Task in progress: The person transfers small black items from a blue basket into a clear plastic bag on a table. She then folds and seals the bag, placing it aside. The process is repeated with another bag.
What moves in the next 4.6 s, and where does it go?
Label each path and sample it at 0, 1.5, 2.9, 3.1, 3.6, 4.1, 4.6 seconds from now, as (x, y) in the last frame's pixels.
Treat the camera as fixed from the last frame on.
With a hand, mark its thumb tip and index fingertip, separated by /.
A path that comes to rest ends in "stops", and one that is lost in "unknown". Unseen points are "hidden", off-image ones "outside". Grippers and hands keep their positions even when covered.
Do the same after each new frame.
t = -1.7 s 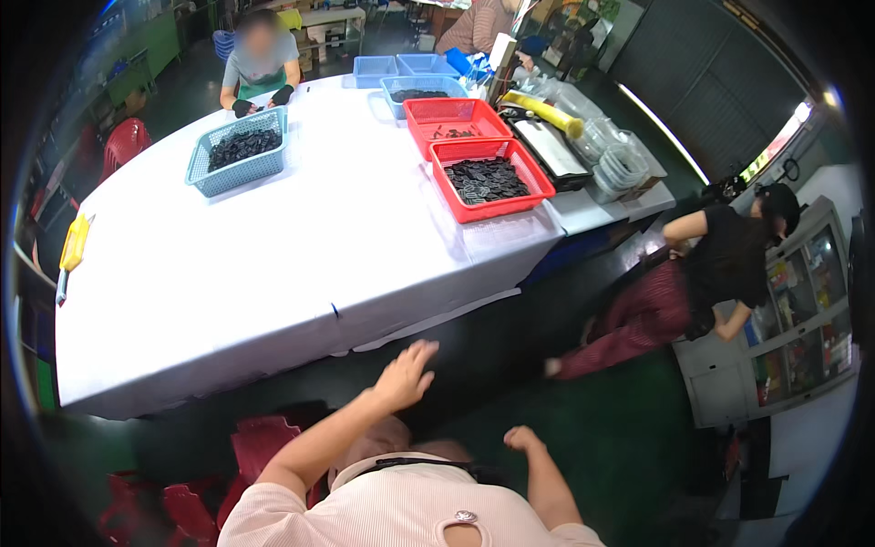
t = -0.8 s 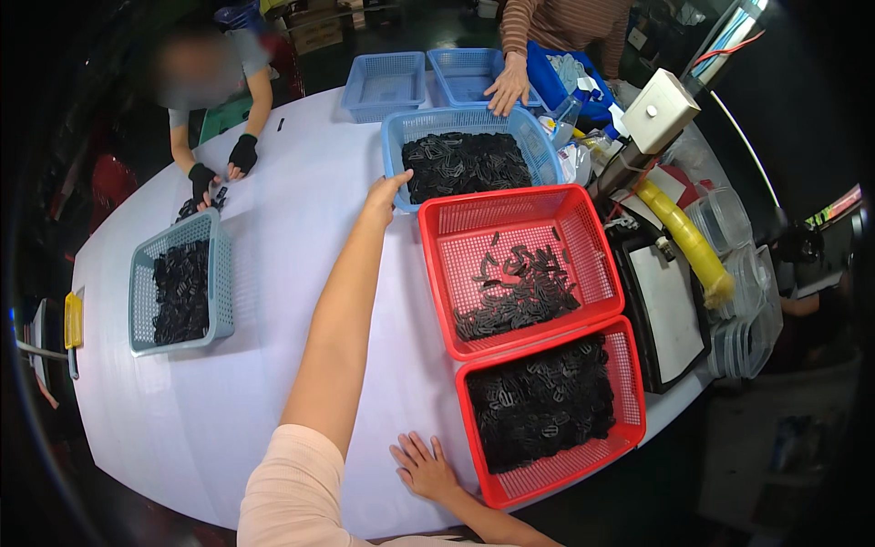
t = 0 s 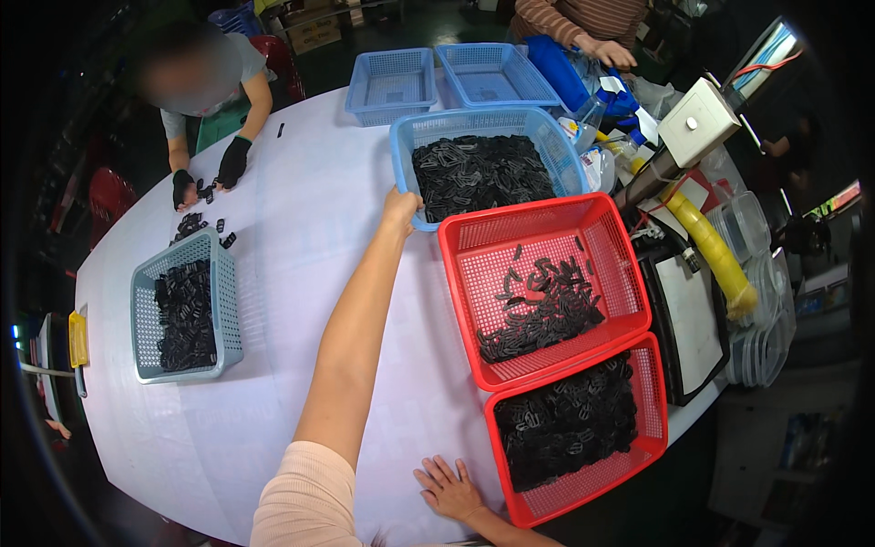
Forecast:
blue basket of small black items: (485, 168) (323, 308) outside outside (695, 521) (766, 453) (784, 378)
left hand: (419, 204)/(419, 184) (304, 388)/(277, 361) outside outside (671, 522)/(676, 503) (766, 438)/(764, 427) (783, 393)/(779, 378)

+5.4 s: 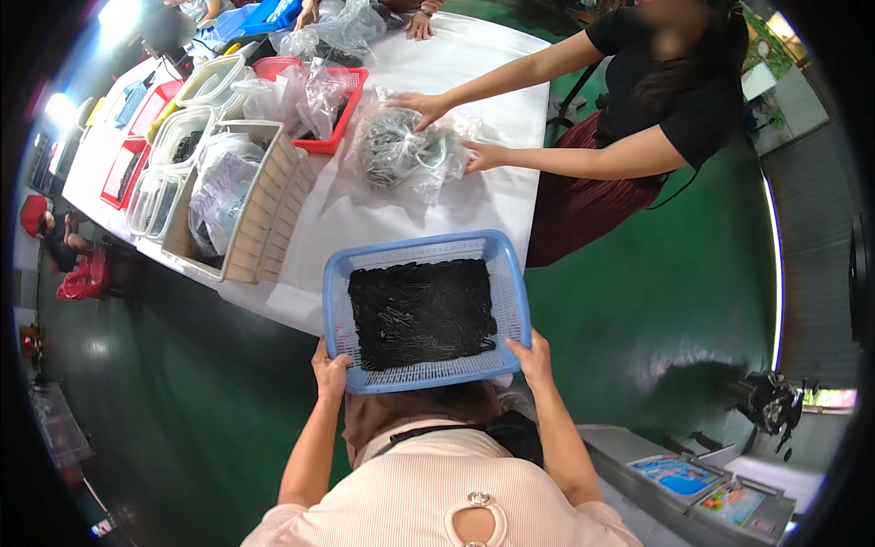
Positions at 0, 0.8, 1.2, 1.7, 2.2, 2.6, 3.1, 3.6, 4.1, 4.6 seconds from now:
left hand: (348, 358)/(345, 336) (363, 363)/(329, 340) (502, 236)/(515, 217) (483, 210)/(466, 190) (484, 194)/(473, 172) (428, 226)/(421, 212) (433, 241)/(414, 219) (434, 249)/(413, 217) stops
right hand: (508, 342)/(514, 327) (509, 298)/(510, 287) (503, 310)/(500, 287) (503, 312)/(500, 288) stops

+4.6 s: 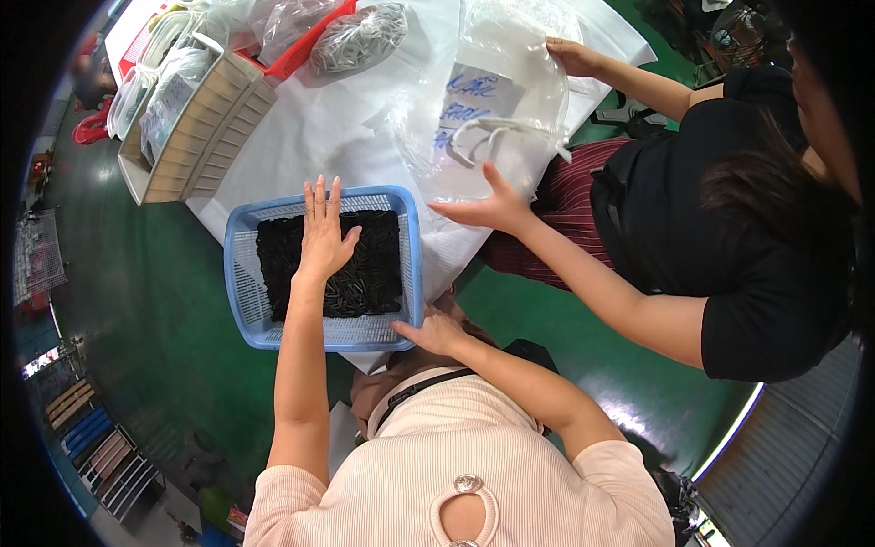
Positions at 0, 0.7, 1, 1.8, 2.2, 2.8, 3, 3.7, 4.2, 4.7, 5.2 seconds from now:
left hand: (355, 228)/(336, 179) (362, 225)/(369, 175) (370, 225)/(373, 174) unknown

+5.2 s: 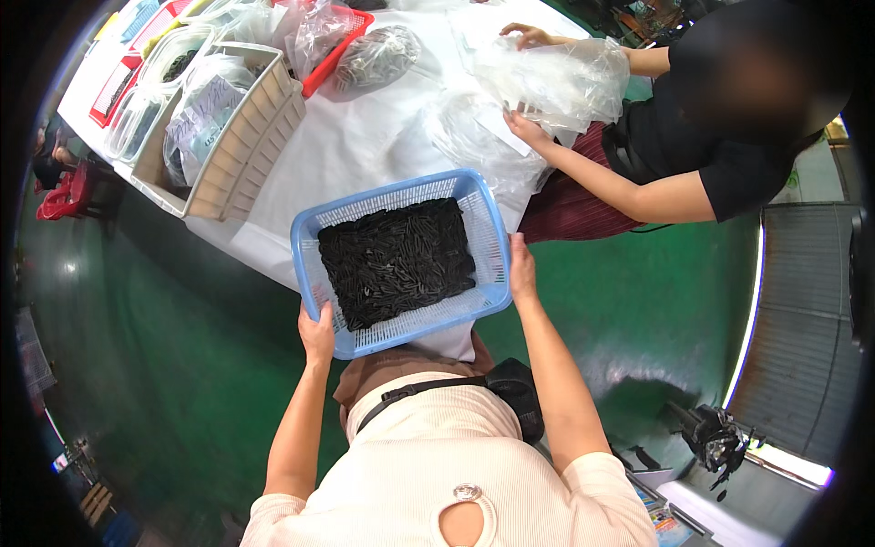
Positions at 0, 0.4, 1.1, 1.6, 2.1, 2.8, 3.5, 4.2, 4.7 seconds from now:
plain clear plastic bag: hidden hidden hidden (433, 140) (430, 126) (397, 95) (404, 133) (394, 118) (381, 124)
clear plastic bag with large white handwritten label: hidden hidden (473, 137) (475, 119) (485, 89) (502, 77) stops
left hand: (326, 303)/(320, 293) (320, 309)/(304, 295) (408, 153)/(403, 141) (431, 148)/(403, 145) (427, 153)/(420, 125) (396, 118)/(392, 131) (374, 129)/(378, 134) (381, 141)/(386, 129) (358, 141)/(376, 135)
right hand: (510, 237)/(505, 233) (489, 177)/(487, 159) (471, 143)/(476, 127) (513, 100)/(500, 102) (510, 82)/(509, 62) (440, 137)/(434, 131) (437, 138)/(423, 143) (394, 144)/(412, 123) (401, 162)/(397, 138)

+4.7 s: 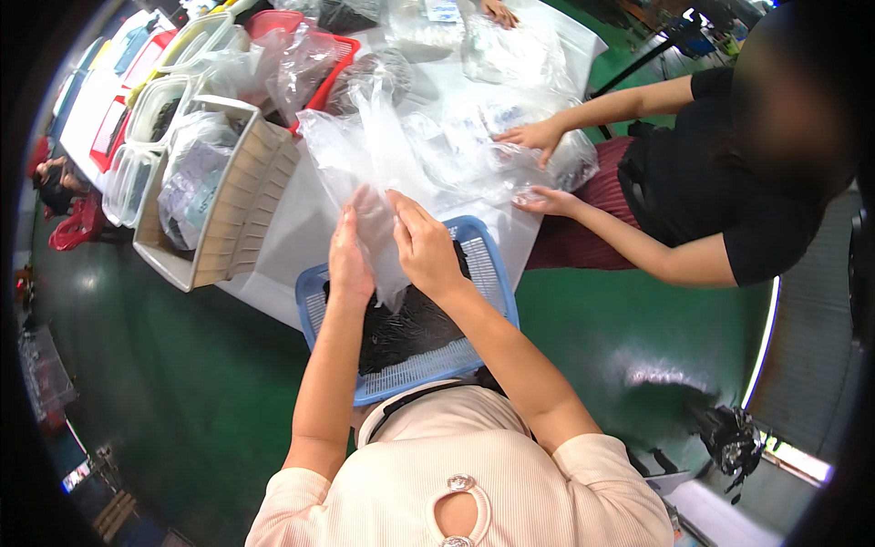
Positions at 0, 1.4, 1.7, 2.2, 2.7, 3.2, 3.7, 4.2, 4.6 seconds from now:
plain clear plastic bag: (372, 185) (480, 133) (439, 98) (360, 85) (377, 94) (363, 102) (337, 124) (365, 241) (501, 333)
left hand: (350, 205)/(369, 191) (463, 147)/(459, 140) (430, 119)/(430, 103) (339, 110)/(339, 91) (350, 120)/(348, 103) (337, 131)/(338, 115) (320, 156)/(327, 138) (349, 245)/(367, 226) (467, 337)/(479, 303)
right hand: (396, 226)/(391, 197) (435, 280)/(434, 254) (439, 281)/(434, 256) (440, 282)/(434, 258) (442, 279)/(435, 259) (441, 276)/(435, 258) (440, 281)/(438, 262) (451, 273)/(447, 258) (492, 360)/(472, 346)

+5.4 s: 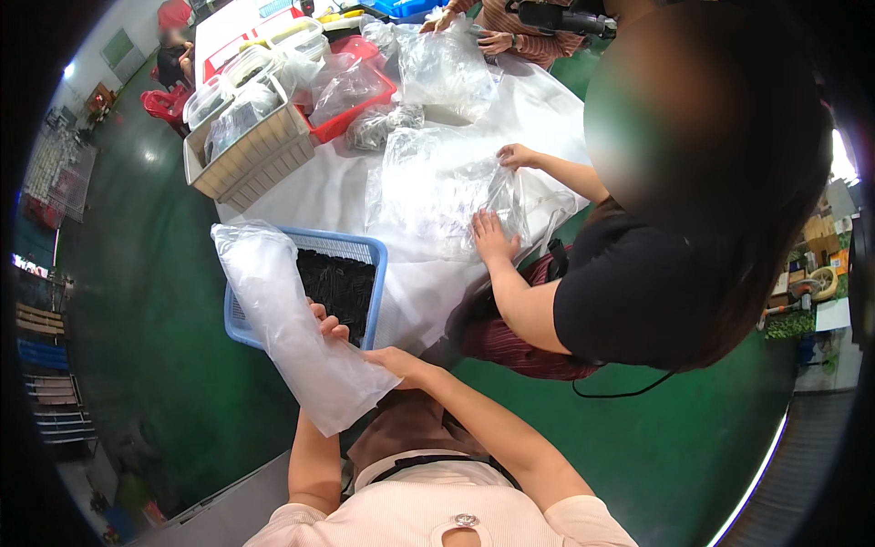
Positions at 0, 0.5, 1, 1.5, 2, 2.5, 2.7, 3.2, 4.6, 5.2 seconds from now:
plain clear plastic bag: (294, 325) (386, 186) (430, 195) (429, 215) (422, 217) (437, 177) (437, 177) (437, 177) hidden hidden
clear plastic bag with teal label: (448, 71) (448, 71) (448, 71) (448, 71) (448, 71) (534, 48) (549, 57) (549, 101) (456, 199) (472, 151)
clear plastic bag with white handwritten label: (468, 92) (468, 92) (468, 92) (468, 92) (468, 92) (468, 92) (468, 92) (468, 92) (468, 92) (541, 70)
left hand: (281, 324)/(302, 302) (376, 200)/(386, 186) (407, 200)/(414, 192) (415, 214)/(415, 213) (404, 220)/(401, 222) (432, 156)/(412, 138) (493, 118)/(491, 125) (499, 147)/(495, 150) (395, 208)/(392, 207) (498, 131)/(461, 95)
right hand: (364, 384)/(350, 363) (476, 276)/(486, 255) (482, 285)/(498, 258) (495, 254)/(508, 231) (493, 169)/(508, 141) (546, 109)/(540, 95) (596, 118)/(591, 110) (560, 148)/(565, 129) (516, 112)/(511, 93) (562, 40)/(556, 36)

